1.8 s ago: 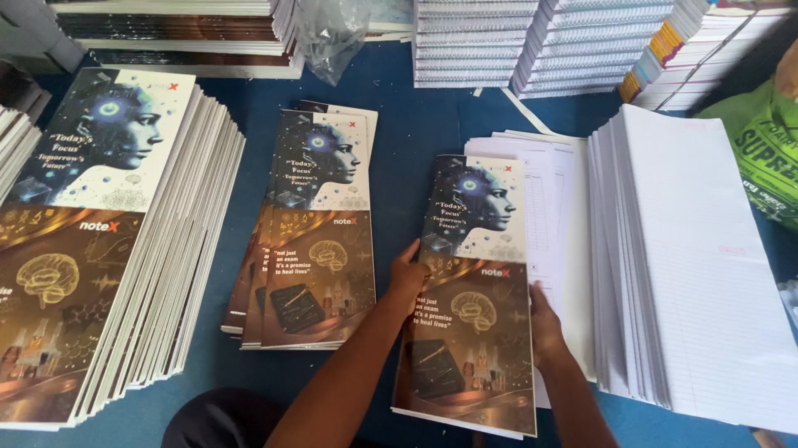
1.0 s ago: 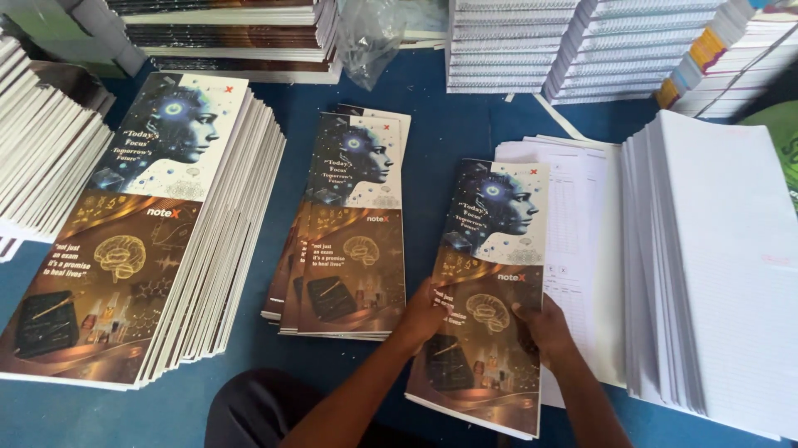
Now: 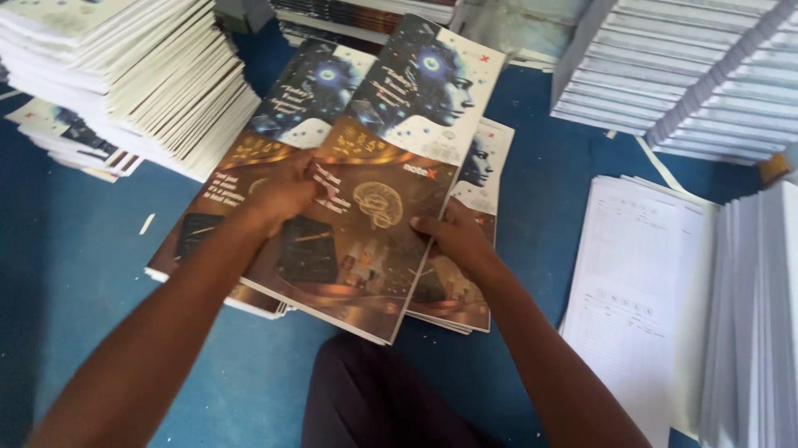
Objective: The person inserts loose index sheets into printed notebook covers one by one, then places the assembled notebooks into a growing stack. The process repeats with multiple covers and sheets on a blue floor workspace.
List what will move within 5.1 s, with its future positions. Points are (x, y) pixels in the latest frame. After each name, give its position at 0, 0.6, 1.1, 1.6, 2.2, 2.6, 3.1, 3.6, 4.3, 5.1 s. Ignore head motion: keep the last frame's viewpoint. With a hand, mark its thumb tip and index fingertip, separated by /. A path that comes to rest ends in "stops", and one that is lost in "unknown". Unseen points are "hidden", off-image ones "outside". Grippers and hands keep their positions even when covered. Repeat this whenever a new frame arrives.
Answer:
noteX notebook with blue and brown cover: (383, 178) (288, 170) (295, 174) (299, 170) (284, 167) stops
folded white index sheet: (633, 296) (633, 296) (633, 296) (633, 296) (633, 296) (633, 296) (633, 296) (635, 296) (596, 276) (577, 288)
left hand: (329, 192)/(332, 159) (227, 187)/(231, 159) (236, 195)/(218, 171) (251, 191)/(243, 156) (377, 178)/(378, 152) (519, 264)/(526, 241) (581, 373)/(603, 343) (573, 367)/(598, 339) (571, 289)/(560, 268) (519, 283)/(483, 267)
right hand: (416, 220)/(418, 211) (306, 207)/(317, 189) (311, 211)/(335, 207) (311, 206)/(330, 195) (529, 274)/(540, 249) (618, 359)/(640, 335) (603, 389)/(671, 396) (605, 386)/(666, 369) (601, 356)/(621, 331) (581, 377)/(605, 351)

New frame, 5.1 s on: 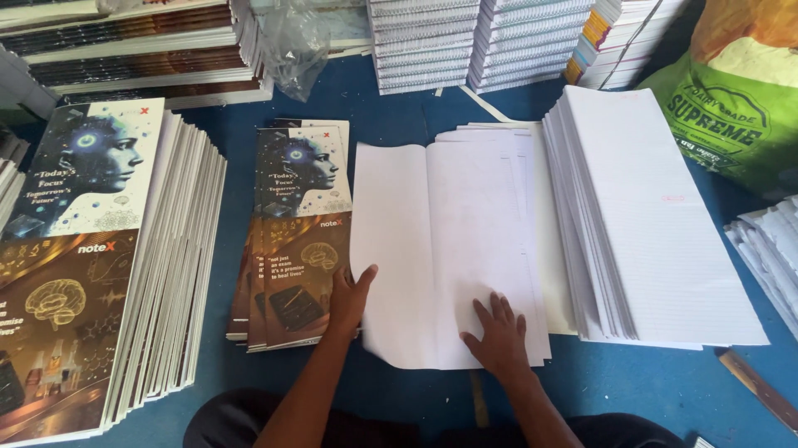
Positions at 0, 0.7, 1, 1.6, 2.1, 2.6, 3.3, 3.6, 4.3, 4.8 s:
folded bundle of lined pages: (656, 208) (656, 208) (649, 208) (643, 211) (614, 214) (612, 219) (570, 229) (537, 225) (490, 241) (483, 245)
left hand: (374, 273)/(346, 270) (414, 268)/(402, 245) (474, 272)/(463, 251) (564, 281)/(566, 275) (564, 269)/(571, 279) (572, 293)/(563, 275) (498, 299)/(494, 283) (393, 284)/(362, 272) (350, 301)/(334, 275) (362, 264)/(368, 250)
right hand: (465, 333)/(478, 300) (513, 291)/(527, 269) (610, 279)/(640, 254) (615, 282)/(632, 264) (577, 263)/(587, 263) (637, 250)/(670, 271) (608, 247)/(612, 227) (570, 244)/(570, 222) (519, 255)/(523, 234) (514, 256)/(516, 236)

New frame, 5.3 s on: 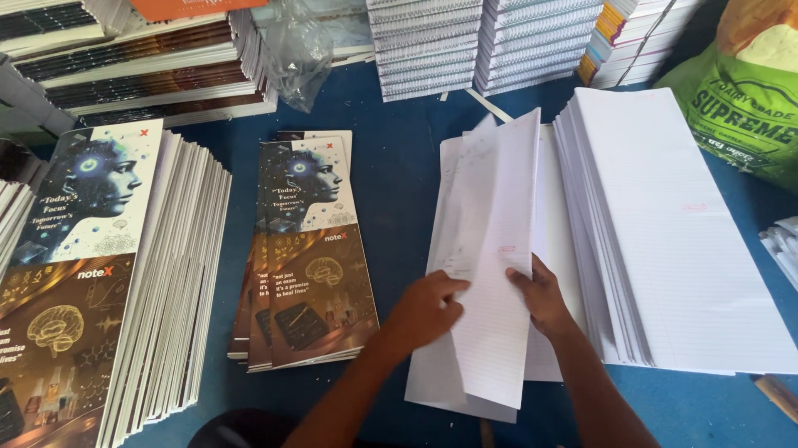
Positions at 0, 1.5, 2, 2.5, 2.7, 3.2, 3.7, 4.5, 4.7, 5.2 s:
folded white index sheet: (456, 259) (479, 246) (478, 243) (477, 240) (476, 240) (477, 239) (473, 239) (484, 230) (493, 221) (477, 218)
left hand: (458, 305)/(467, 283) (432, 218)/(424, 196) (428, 213)/(419, 188) (428, 208)/(419, 183) (427, 207)/(418, 182) (427, 205)/(420, 181) (422, 199)/(434, 202) (445, 200)/(454, 197) (450, 190)/(460, 187) (436, 190)/(441, 188)
right hand: (507, 268)/(508, 250) (519, 253)/(513, 235) (513, 258)/(507, 238) (513, 264)/(506, 243) (512, 266)/(505, 247) (514, 265)/(505, 247) (506, 272)/(500, 253) (536, 256)/(512, 252) (525, 265)/(512, 256) (497, 276)/(498, 259)

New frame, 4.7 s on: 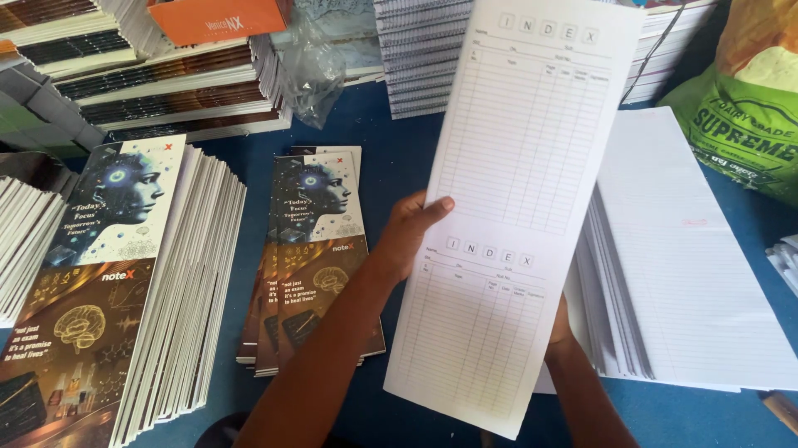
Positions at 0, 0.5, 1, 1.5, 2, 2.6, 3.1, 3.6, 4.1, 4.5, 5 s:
folded white index sheet: (494, 234) (479, 231) (479, 275) (478, 276) (479, 285) (488, 287) (487, 288) (504, 277) (528, 259) (512, 260) (501, 269)
blue and brown noteX cover: (320, 249) (320, 249) (320, 249) (320, 249) (310, 256) (308, 257) (305, 251) (366, 254) (403, 261) (402, 261) (432, 264)
left hand: (450, 204)/(460, 200) (439, 203)/(444, 202) (430, 316)/(429, 308) (421, 317)/(418, 319) (384, 331)/(355, 297) (367, 331)/(359, 299) (362, 320)/(347, 275) (420, 336)/(389, 280) (448, 350)/(435, 304) (440, 356)/(437, 307) (469, 375)/(466, 323)
right hand: (527, 278)/(514, 269) (498, 288)/(500, 272) (500, 310)/(508, 304) (499, 308)/(506, 299) (502, 316)/(506, 305) (512, 320)/(516, 307) (513, 319)/(520, 306) (528, 312)/(532, 300) (554, 297)/(560, 283) (535, 295)/(540, 278) (501, 301)/(503, 291)

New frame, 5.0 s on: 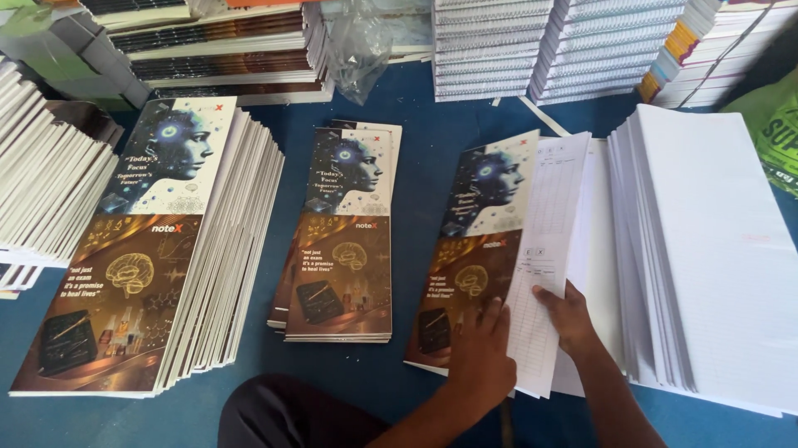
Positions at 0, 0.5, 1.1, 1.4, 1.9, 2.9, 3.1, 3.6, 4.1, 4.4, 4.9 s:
blue and brown noteX cover: (479, 246) (515, 242) (513, 235) (517, 234) (521, 231) (519, 231) (519, 234) (511, 246) (503, 262) (502, 265) (493, 269)
left hand: (500, 361)/(502, 309) (555, 392)/(552, 357) (451, 227)/(456, 212) (454, 224)/(457, 209) (456, 220)/(459, 203) (458, 221)/(469, 216) (460, 221)/(471, 217) (456, 235)/(465, 229) (456, 249)/(465, 247) (459, 256)/(464, 255) (453, 310)/(452, 289)
right hand: (536, 291)/(537, 281) (549, 286)/(545, 268) (558, 287)/(548, 282) (564, 289)/(554, 284) (569, 294)/(562, 283) (555, 311)/(563, 290) (551, 310)/(548, 298) (551, 295)/(562, 268) (553, 284)/(544, 285) (531, 299)/(528, 300) (521, 302)/(522, 300)

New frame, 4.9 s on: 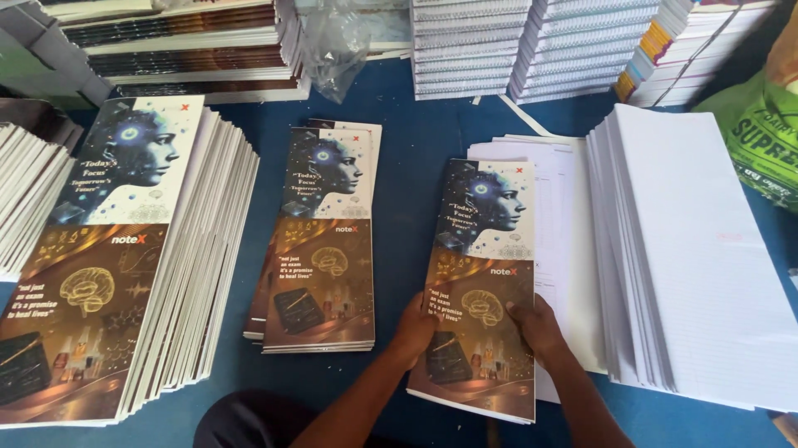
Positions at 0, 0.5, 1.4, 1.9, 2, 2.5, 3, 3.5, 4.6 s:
blue and brown noteX cover: (481, 274) (447, 262) (113, 232) (83, 253) (83, 255) (91, 253) (85, 253) (64, 251) (64, 251)
left hand: (441, 315)/(440, 293) (400, 297)/(403, 270) (71, 279)/(74, 242) (39, 301)/(47, 278) (36, 304)/(44, 280) (36, 305)/(33, 297) (31, 297)/(16, 283) (133, 233)/(110, 200) (478, 360)/(486, 329)
right hand: (509, 306)/(510, 303) (482, 299)/(480, 285) (179, 257)/(186, 244) (134, 275)/(159, 255) (146, 280)/(181, 266) (143, 281)/(191, 247) (119, 289)/(154, 253) (297, 260)/(308, 232) (512, 359)/(559, 339)

